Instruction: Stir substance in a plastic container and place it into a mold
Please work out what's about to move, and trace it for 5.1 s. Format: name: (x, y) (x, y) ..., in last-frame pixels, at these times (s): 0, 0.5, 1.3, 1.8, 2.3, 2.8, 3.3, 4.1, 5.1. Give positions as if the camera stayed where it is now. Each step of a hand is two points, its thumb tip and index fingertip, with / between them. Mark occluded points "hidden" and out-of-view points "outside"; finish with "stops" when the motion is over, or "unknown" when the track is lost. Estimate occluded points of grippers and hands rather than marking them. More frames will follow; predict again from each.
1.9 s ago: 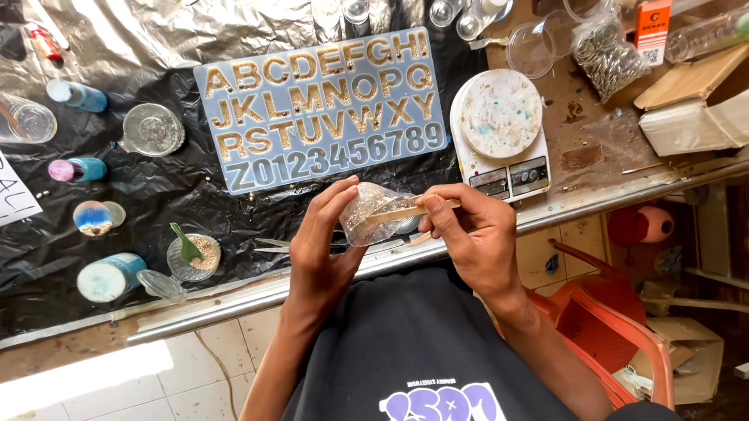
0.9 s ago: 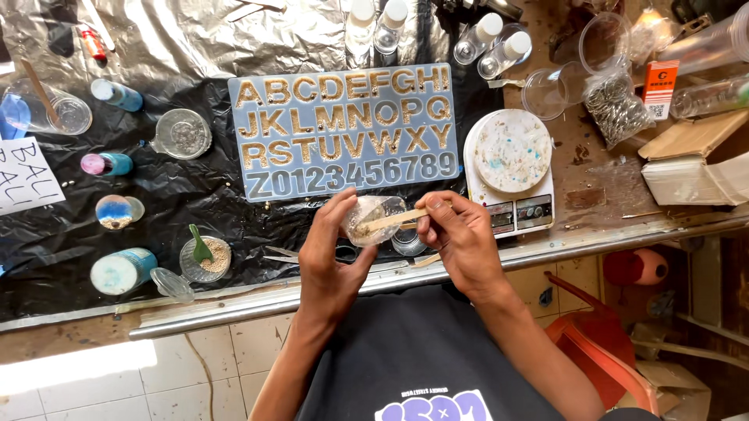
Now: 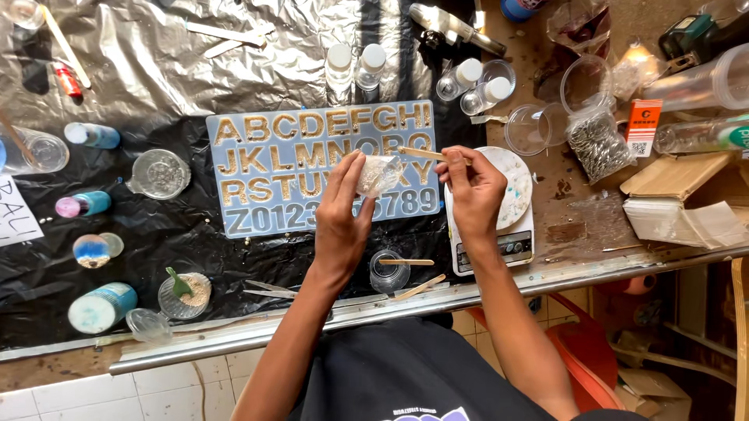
clear plastic cup of beige grainy mixture: (378, 175) (385, 165) (386, 162) (384, 161) (381, 161) (383, 162) (373, 158) (351, 170) (271, 300)
wooden stirring stick: (431, 156) (423, 151) (421, 148) (421, 147) (421, 147) (419, 147) (420, 145) (405, 147) (408, 150)
left hand: (371, 191)/(363, 155) (373, 180)/(375, 145) (377, 179)/(375, 143) (376, 176)/(374, 140) (372, 178)/(370, 140) (373, 178)/(372, 141) (362, 177)/(358, 138) (360, 186)/(328, 155) (282, 299)/(253, 292)
right hand: (451, 150)/(443, 150) (431, 147)/(426, 144) (432, 144)/(425, 141) (432, 144)/(425, 142) (434, 144)/(428, 141) (428, 143)/(422, 140) (432, 143)/(425, 140) (411, 147)/(405, 145) (415, 153)/(413, 153)

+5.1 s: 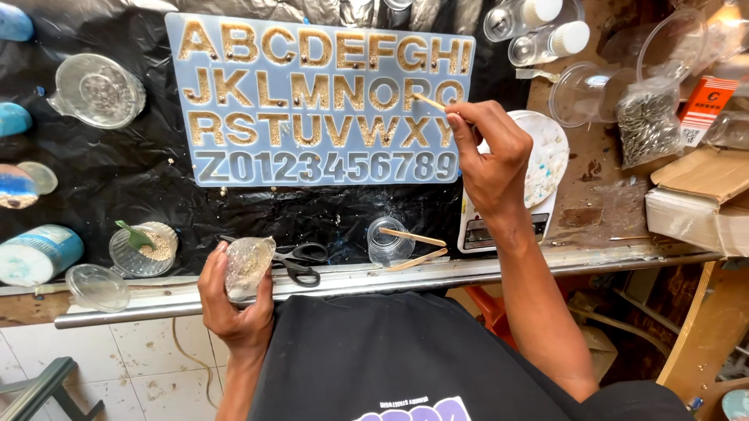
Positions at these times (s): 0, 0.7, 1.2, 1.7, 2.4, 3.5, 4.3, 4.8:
clear plastic cup of beige grainy mixture: (248, 267) (245, 264) (245, 262) (268, 228) (358, 182) (358, 182) (357, 179) (374, 165)
wooden stirring stick: (441, 108) (441, 109) (438, 110) (443, 109) (446, 103) (437, 102) (447, 91) (466, 155)
left hand: (261, 265)/(227, 258) (268, 259)/(226, 255) (268, 258)/(225, 253) (293, 229)/(243, 214) (366, 191)/(338, 164) (366, 191)/(336, 164) (364, 187)/(336, 161) (379, 178)/(352, 148)
right hand: (449, 114)/(445, 112) (453, 114)/(450, 114) (443, 117)/(442, 115) (452, 112)/(450, 113) (457, 103)/(451, 107) (442, 100)/(438, 104) (456, 89)/(453, 97) (496, 139)/(488, 148)

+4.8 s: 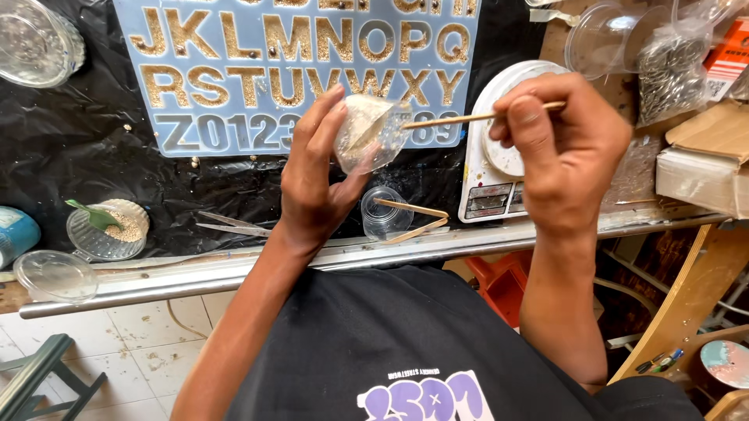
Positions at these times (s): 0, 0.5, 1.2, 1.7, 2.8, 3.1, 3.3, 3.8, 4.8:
clear plastic cup of beige grainy mixture: (370, 132) (443, 122) (429, 96) (376, 43) (407, 48) (407, 50) (407, 51) (406, 49) (297, 182)
wooden stirring stick: (480, 117) (499, 129) (495, 111) (509, 42) (483, 32) (484, 34) (492, 34) (493, 37) (466, 36)
left hand: (376, 147)/(344, 111) (436, 127)/(429, 95) (418, 113)/(412, 71) (382, 69)/(357, 21) (368, 65)/(396, 21) (369, 65)/(396, 23) (368, 65)/(397, 22) (363, 69)/(396, 15) (315, 195)/(271, 162)
right hand: (519, 97)/(506, 109) (526, 120)/(505, 126) (536, 93)/(515, 104) (547, 32)/(524, 44) (504, 24)/(490, 35) (509, 26)/(496, 40) (518, 23)/(506, 39) (519, 28)/(507, 44) (477, 32)/(471, 40)

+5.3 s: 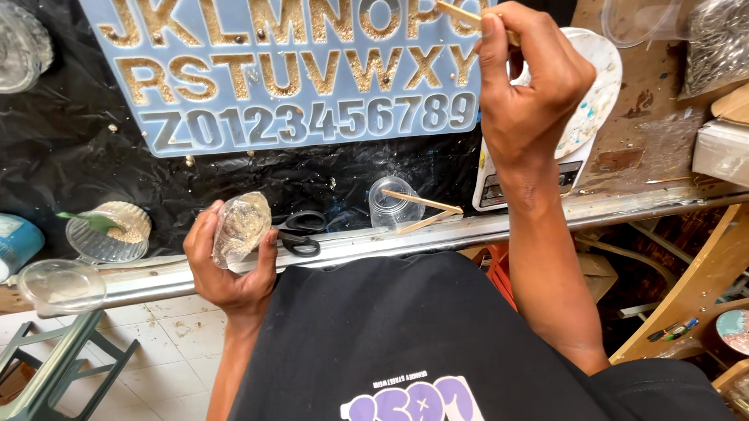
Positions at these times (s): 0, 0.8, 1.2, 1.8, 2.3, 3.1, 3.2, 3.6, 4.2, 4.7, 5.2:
clear plastic cup of beige grainy mixture: (241, 230) (238, 232) (233, 237) (235, 237) (234, 236) (234, 235) (234, 236) (234, 235) (236, 234) (283, 219) (402, 252)
wooden stirring stick: (475, 19) (495, 33) (466, 17) (460, 20) (463, 18) (462, 9) (461, 8) (451, 8) (453, 11) (496, 130) (495, 293)
left hand: (271, 230)/(216, 218) (269, 232)/(211, 220) (265, 237)/(206, 224) (265, 236)/(206, 224) (265, 236)/(207, 223) (265, 234)/(208, 222) (264, 235)/(208, 222) (266, 235)/(210, 222) (267, 234)/(212, 221) (310, 228)/(256, 207) (406, 261)/(386, 233)
right hand: (491, 15)/(483, 21) (482, 19)/(478, 31) (480, 6)/(474, 24) (475, 5)/(474, 37) (481, 1)/(484, 38) outside/(488, 23) outside/(491, 31) (458, 3)/(469, 17) (455, 16)/(463, 19) (545, 145)/(526, 133) (530, 313)/(515, 283)

